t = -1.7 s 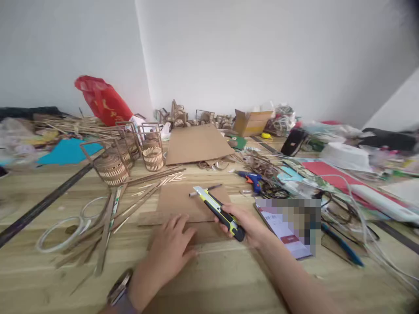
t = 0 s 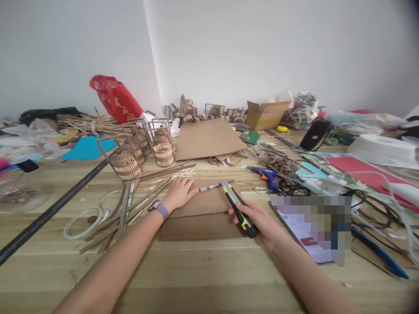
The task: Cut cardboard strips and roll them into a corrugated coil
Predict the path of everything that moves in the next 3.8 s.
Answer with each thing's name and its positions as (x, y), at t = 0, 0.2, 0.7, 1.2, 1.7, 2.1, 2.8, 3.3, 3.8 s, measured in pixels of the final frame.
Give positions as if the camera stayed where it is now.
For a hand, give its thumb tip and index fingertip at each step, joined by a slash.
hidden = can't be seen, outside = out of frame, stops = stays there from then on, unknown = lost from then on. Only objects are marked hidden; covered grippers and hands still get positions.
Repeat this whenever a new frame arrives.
yellow and black utility knife: (240, 210) (238, 216) (235, 219) (228, 225) (235, 244) (221, 239) (214, 242) (213, 241) (248, 222)
left hand: (197, 191)/(196, 182) (194, 193)/(191, 186) (198, 221)/(203, 206) (198, 229)/(204, 212) stops
right hand: (232, 204)/(232, 205) (229, 210)/(228, 214) (227, 215)/(228, 217) (223, 219)/(221, 220) (217, 239)/(217, 235) (217, 246)/(212, 244) (214, 246)/(214, 243) (215, 244)/(214, 241) (221, 242)/(213, 243)

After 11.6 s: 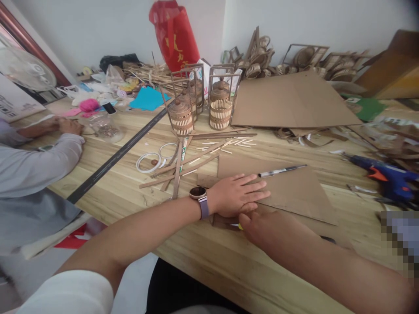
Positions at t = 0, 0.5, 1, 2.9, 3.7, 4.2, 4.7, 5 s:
yellow and black utility knife: (242, 227) (261, 231) (252, 229) (325, 223) (386, 210) stops
brown cardboard sheet: (276, 201) (276, 201) (276, 201) (276, 201) (280, 200) (284, 199) (286, 194) (286, 195)
left hand: (256, 207)/(268, 193) (257, 207)/(268, 193) (257, 204)/(266, 190) (257, 203)/(265, 190) (246, 238)/(252, 206) (250, 212)/(260, 200) (255, 203)/(260, 191) (273, 220)/(262, 191)
right hand: (267, 226)/(253, 227) (278, 229)/(269, 233) (257, 224)/(256, 223) (303, 214)/(303, 214) (290, 228)/(276, 215) (299, 238)/(281, 220) (329, 213)/(303, 195) (324, 217)/(299, 200)

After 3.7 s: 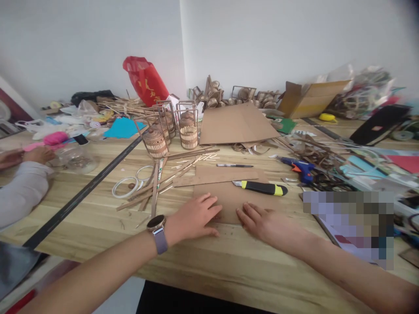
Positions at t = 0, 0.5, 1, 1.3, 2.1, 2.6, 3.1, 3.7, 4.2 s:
yellow and black utility knife: (261, 188) (261, 188) (261, 188) (261, 188) (261, 188) (261, 188) (261, 188) (261, 188) (265, 205)
brown cardboard sheet: (234, 197) (233, 194) (233, 190) (233, 191) (232, 191) (232, 192) (233, 194) (232, 206) (234, 216)
left hand: (218, 237)/(219, 208) (217, 213)/(223, 202) (218, 203)/(222, 193) (230, 214)/(222, 193) (211, 212)/(216, 199) (189, 211)/(194, 201) (208, 222)/(205, 198) (190, 228)/(207, 215) (179, 241)/(202, 230)
right hand: (249, 220)/(238, 211) (252, 223)/(239, 214) (265, 199)/(249, 191) (264, 204)/(249, 195) (261, 207)/(246, 198) (264, 209)/(250, 201) (266, 212)/(251, 203) (254, 241)/(248, 221) (268, 210)/(259, 199)

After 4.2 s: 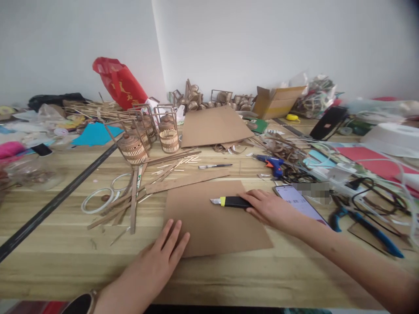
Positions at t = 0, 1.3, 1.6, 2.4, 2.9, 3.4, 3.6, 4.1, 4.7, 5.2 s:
yellow and black utility knife: (241, 202) (371, 281) (355, 270) (359, 258) (371, 266) (389, 286) (373, 281) (355, 279) (330, 261) (327, 263)
brown cardboard sheet: (215, 216) (209, 225) (208, 229) (221, 239) (225, 240) (217, 232) (215, 227) (219, 223) (215, 213) (214, 212)
left hand: (161, 251)/(186, 235) (235, 195)/(235, 183) (241, 189)/(234, 184) (242, 191)/(235, 195) (241, 187)/(235, 193) (238, 183)/(231, 188) (239, 182)/(232, 185) (243, 277)/(265, 250) (243, 249)/(259, 228) (246, 248)/(262, 227)
right hand: (247, 206)/(239, 196) (344, 276)/(347, 310) (338, 295)/(322, 272) (338, 282)/(316, 258) (348, 299)/(318, 262) (350, 313)/(320, 274) (341, 302)/(312, 263) (338, 294)/(308, 259) (319, 272)/(300, 246) (320, 280)/(304, 252)

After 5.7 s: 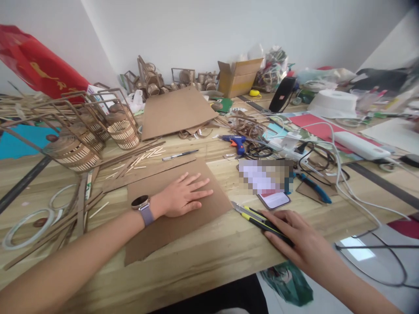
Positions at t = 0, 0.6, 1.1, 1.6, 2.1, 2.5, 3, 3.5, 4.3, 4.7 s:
yellow and black utility knife: (263, 224) (264, 226) (258, 232) (248, 245) (264, 242) (270, 230) (266, 225) (263, 215) (264, 212) (269, 216)
left hand: (202, 205)/(213, 193) (203, 197)/(212, 187) (203, 195)/(211, 185) (201, 193)/(207, 183) (232, 186)/(224, 190) (231, 181)/(220, 188) (232, 179)/(219, 186) (233, 177)/(219, 184) stops
right hand: (270, 233)/(259, 214) (268, 234)/(260, 214) (264, 242)/(256, 221) (255, 255)/(246, 231) (270, 251)/(262, 228) (274, 241)/(270, 219) (273, 234)/(265, 215) (269, 225)/(262, 207) (272, 225)/(264, 205) (273, 223)/(263, 207)

